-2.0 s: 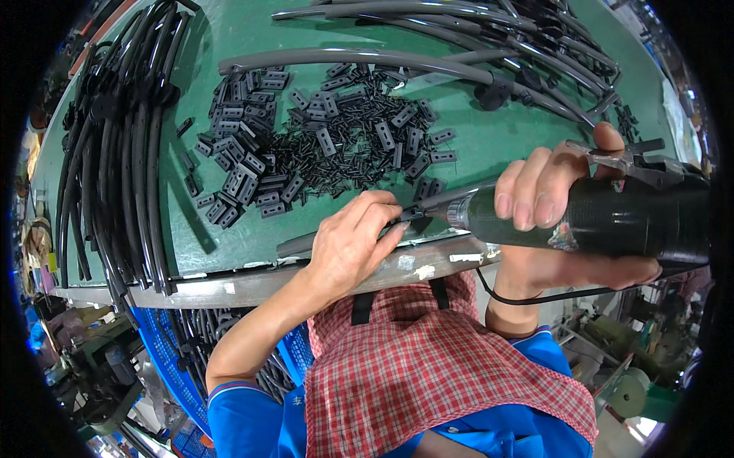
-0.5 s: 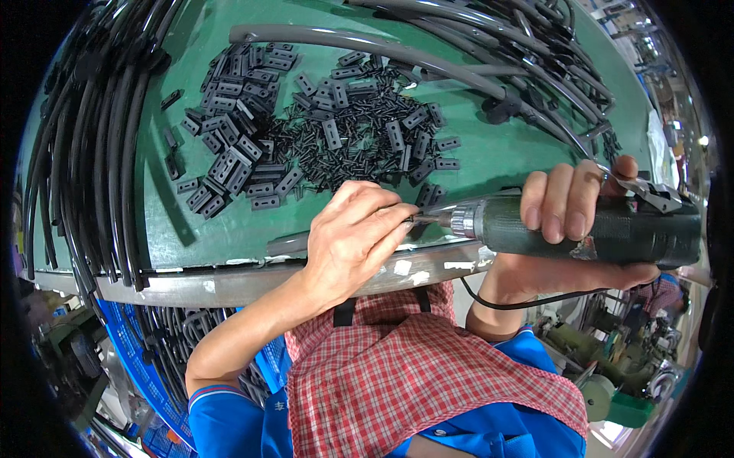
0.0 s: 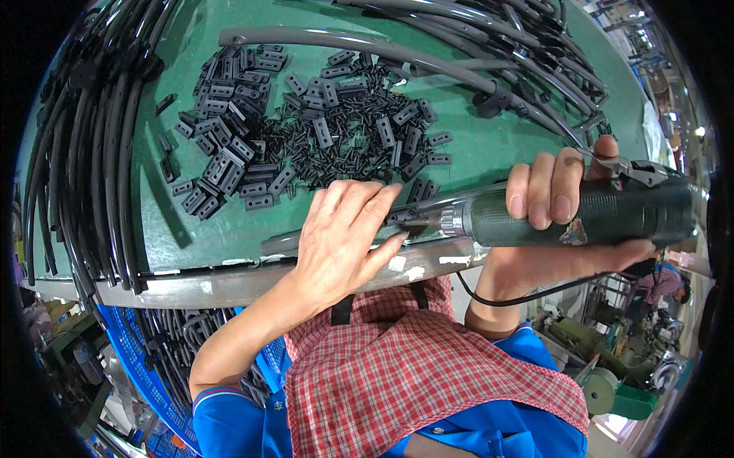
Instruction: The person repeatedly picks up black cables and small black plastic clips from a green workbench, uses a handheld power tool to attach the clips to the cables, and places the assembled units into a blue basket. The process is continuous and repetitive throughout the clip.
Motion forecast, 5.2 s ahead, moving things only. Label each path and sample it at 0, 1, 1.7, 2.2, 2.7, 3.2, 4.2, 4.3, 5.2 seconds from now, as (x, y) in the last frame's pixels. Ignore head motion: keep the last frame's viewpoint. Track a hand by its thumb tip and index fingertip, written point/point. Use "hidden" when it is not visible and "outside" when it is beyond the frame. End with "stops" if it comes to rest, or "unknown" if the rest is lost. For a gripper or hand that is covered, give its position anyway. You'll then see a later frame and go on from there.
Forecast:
green electric screwdriver: (562, 214) (553, 229) (522, 207) (519, 219) (590, 285) (568, 272) (498, 204) (502, 203) (553, 183)
bent gray tube with hinge: (447, 203) (475, 191) (28, 173) hidden hidden hidden hidden hidden hidden
bent gray tube with hinge: (476, 81) (476, 81) (476, 81) (504, 108) (508, 225) (477, 191) (453, 190) stops
right hand: (649, 264)/(608, 126) (614, 232)/(587, 184) (551, 205)/(521, 179) (547, 211)/(522, 183) (601, 300)/(605, 266) (607, 274)/(599, 237) (545, 187)/(480, 148) (548, 188)/(483, 151) (619, 225)/(596, 127)

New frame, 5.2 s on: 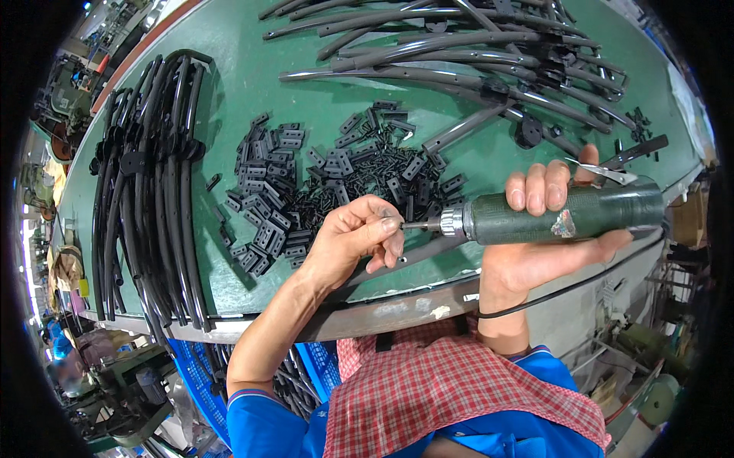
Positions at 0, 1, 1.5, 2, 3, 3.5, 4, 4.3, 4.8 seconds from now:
green electric screwdriver: (550, 214) (538, 225) (539, 225) (505, 287) (494, 225) (513, 226) (497, 233) (531, 225) (418, 296)
bent gray tube with hinge: (442, 245) (442, 245) (455, 240) (422, 253) (389, 264) (389, 264) (389, 264) (389, 264) (404, 258)
black plastic clip: hidden (410, 228) (396, 269) (382, 270) (363, 272) (363, 272) (363, 272) (363, 272) (383, 269)
left hand: (392, 218)/(398, 220) (381, 233)/(380, 213) (388, 268)/(386, 256) (393, 274)/(388, 263) (389, 260)/(375, 236) (372, 247)/(375, 231) (350, 233)/(372, 229) (364, 259)/(369, 232) (398, 276)/(392, 253)
right hand: (632, 243)/(588, 139) (589, 208)/(547, 172) (597, 207)/(548, 167) (586, 393)/(500, 145) (605, 272)/(502, 116) (627, 273)/(543, 113) (610, 299)/(542, 117) (651, 261)/(562, 110) (495, 395)/(387, 217)

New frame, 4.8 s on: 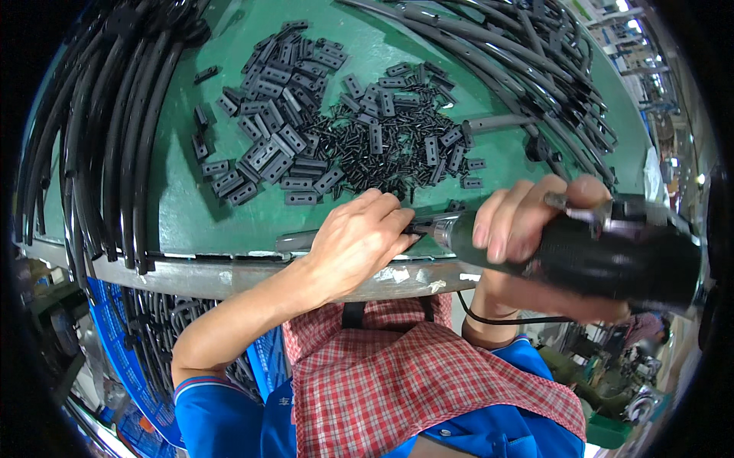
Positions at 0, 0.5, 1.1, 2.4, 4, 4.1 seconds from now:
green electric screwdriver: (568, 247) (557, 214) (571, 242) (537, 249) (533, 238) (532, 239)
bent gray tube with hinge: (438, 221) (460, 220) (456, 223) hidden hidden hidden
left hand: (405, 241)/(405, 215) (412, 241)/(410, 212) (398, 237)/(404, 206) (65, 102)/(57, 89) outside outside
right hand: (609, 330)/(581, 170) (624, 218)/(598, 155) (616, 287)/(601, 177) (569, 243)/(552, 214) (556, 237)/(537, 212) (557, 237)/(538, 211)

